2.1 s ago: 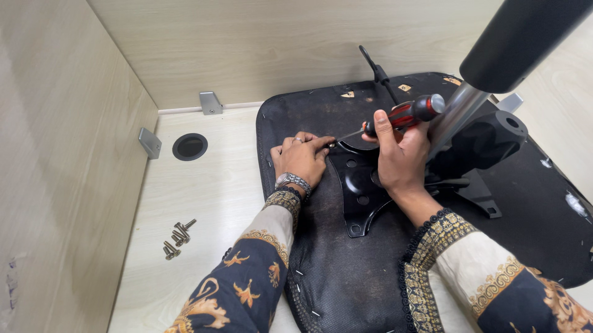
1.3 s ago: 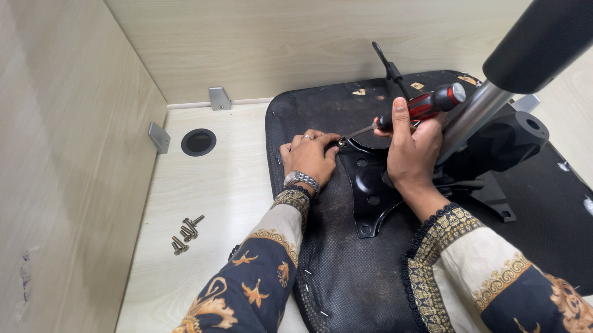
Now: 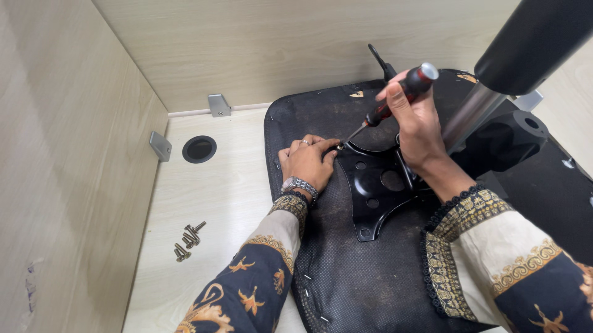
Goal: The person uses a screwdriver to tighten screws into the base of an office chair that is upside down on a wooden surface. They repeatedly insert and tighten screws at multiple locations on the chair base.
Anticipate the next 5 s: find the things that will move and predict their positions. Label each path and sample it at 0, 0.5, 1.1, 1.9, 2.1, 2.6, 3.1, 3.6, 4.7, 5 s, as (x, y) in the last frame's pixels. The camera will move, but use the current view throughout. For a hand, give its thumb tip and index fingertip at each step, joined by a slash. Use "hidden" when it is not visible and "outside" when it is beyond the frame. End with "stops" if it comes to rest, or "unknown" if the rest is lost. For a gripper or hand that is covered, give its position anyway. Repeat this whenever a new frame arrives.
red and black screwdriver: (389, 105) (376, 96) (382, 99) (383, 98) (383, 98) (379, 93) (387, 94) (389, 94) (387, 90) (392, 94)
right hand: (393, 85)/(390, 89) (386, 90)/(403, 53) (423, 61)/(402, 63) (401, 45)/(382, 48) (393, 56)/(386, 42) (407, 55)/(393, 48) (411, 54)/(402, 45) (429, 55)/(413, 44) (424, 56)/(416, 46) (438, 59)/(416, 46)

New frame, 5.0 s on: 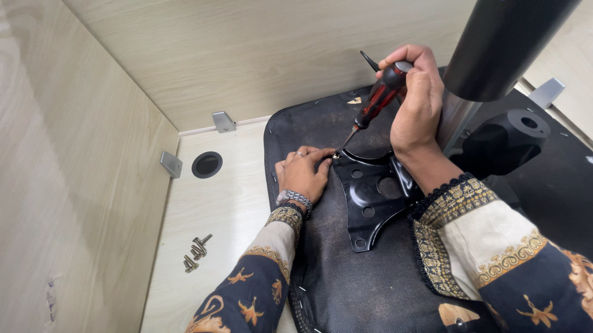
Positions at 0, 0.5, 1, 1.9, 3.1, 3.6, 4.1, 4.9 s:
red and black screwdriver: (373, 105) (361, 103) (361, 106) (360, 103) (363, 105) (364, 108) (370, 107) (363, 103)
right hand: (415, 68)/(391, 57) (376, 54)/(365, 43) (378, 65)/(367, 63) (379, 65)/(371, 57) (374, 60)/(370, 58) (379, 63)/(365, 72) (396, 75)/(364, 64) (385, 64)/(366, 56)

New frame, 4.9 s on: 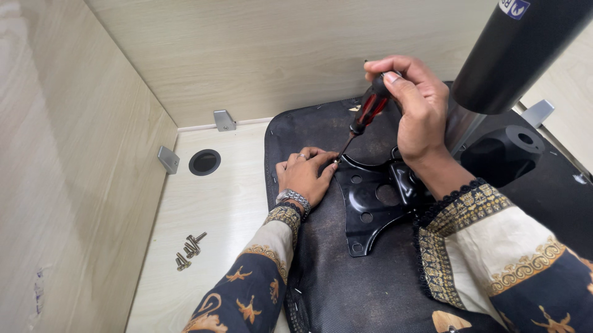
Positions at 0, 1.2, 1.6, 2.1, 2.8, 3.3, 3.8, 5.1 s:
right hand: (392, 73)/(374, 65) (379, 74)/(377, 58) (356, 111)/(373, 70) (371, 70)/(370, 59) (369, 74)/(363, 65) (363, 72)/(364, 55) (364, 77)/(362, 67) (371, 69)/(368, 59)

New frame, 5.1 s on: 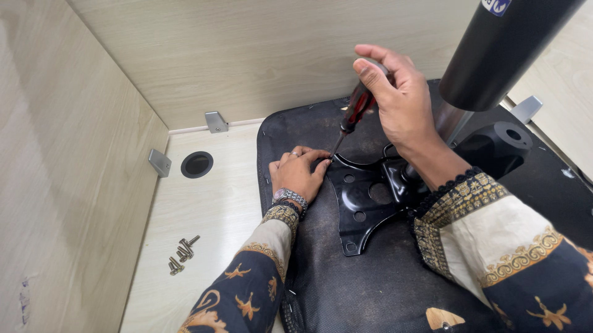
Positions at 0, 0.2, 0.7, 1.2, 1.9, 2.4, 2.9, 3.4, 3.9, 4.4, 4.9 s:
right hand: (361, 69)/(358, 59) (369, 56)/(365, 52) (386, 66)/(359, 54) (370, 63)/(362, 45) (388, 60)/(370, 62) (356, 69)/(365, 45) (374, 72)/(361, 56) (364, 75)/(359, 68) (357, 88)/(361, 59) (355, 98)/(373, 61) (359, 74)/(351, 51)

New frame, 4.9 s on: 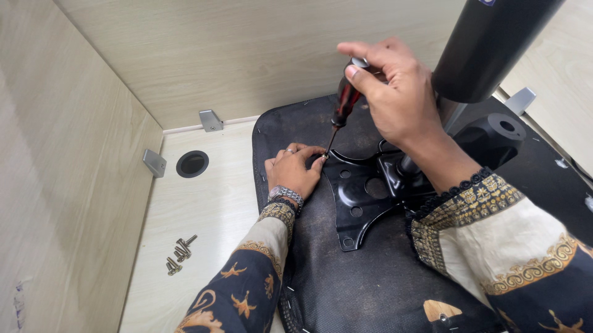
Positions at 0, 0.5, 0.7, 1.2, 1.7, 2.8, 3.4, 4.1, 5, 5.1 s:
red and black screwdriver: (346, 102) (346, 102) (348, 101) (357, 131) (337, 173) (334, 168) stops
right hand: (350, 69)/(342, 46) (345, 80)/(345, 57) (346, 89)/(347, 57) (331, 130)/(359, 115) (329, 202)/(334, 174) stops

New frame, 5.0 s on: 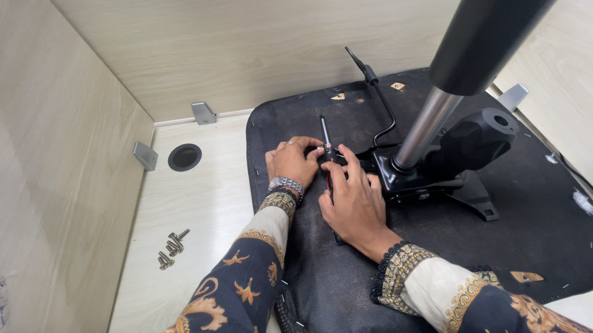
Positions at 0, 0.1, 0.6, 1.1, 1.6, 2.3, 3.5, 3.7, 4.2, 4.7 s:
right hand: (325, 196)/(327, 165) (325, 196)/(327, 165) (325, 195)/(328, 166) (325, 194)/(329, 165) (324, 194)/(328, 166) (325, 192)/(329, 166) (326, 187)/(332, 160) (323, 185)/(331, 157) (329, 174)/(338, 160) (332, 168)/(341, 151)

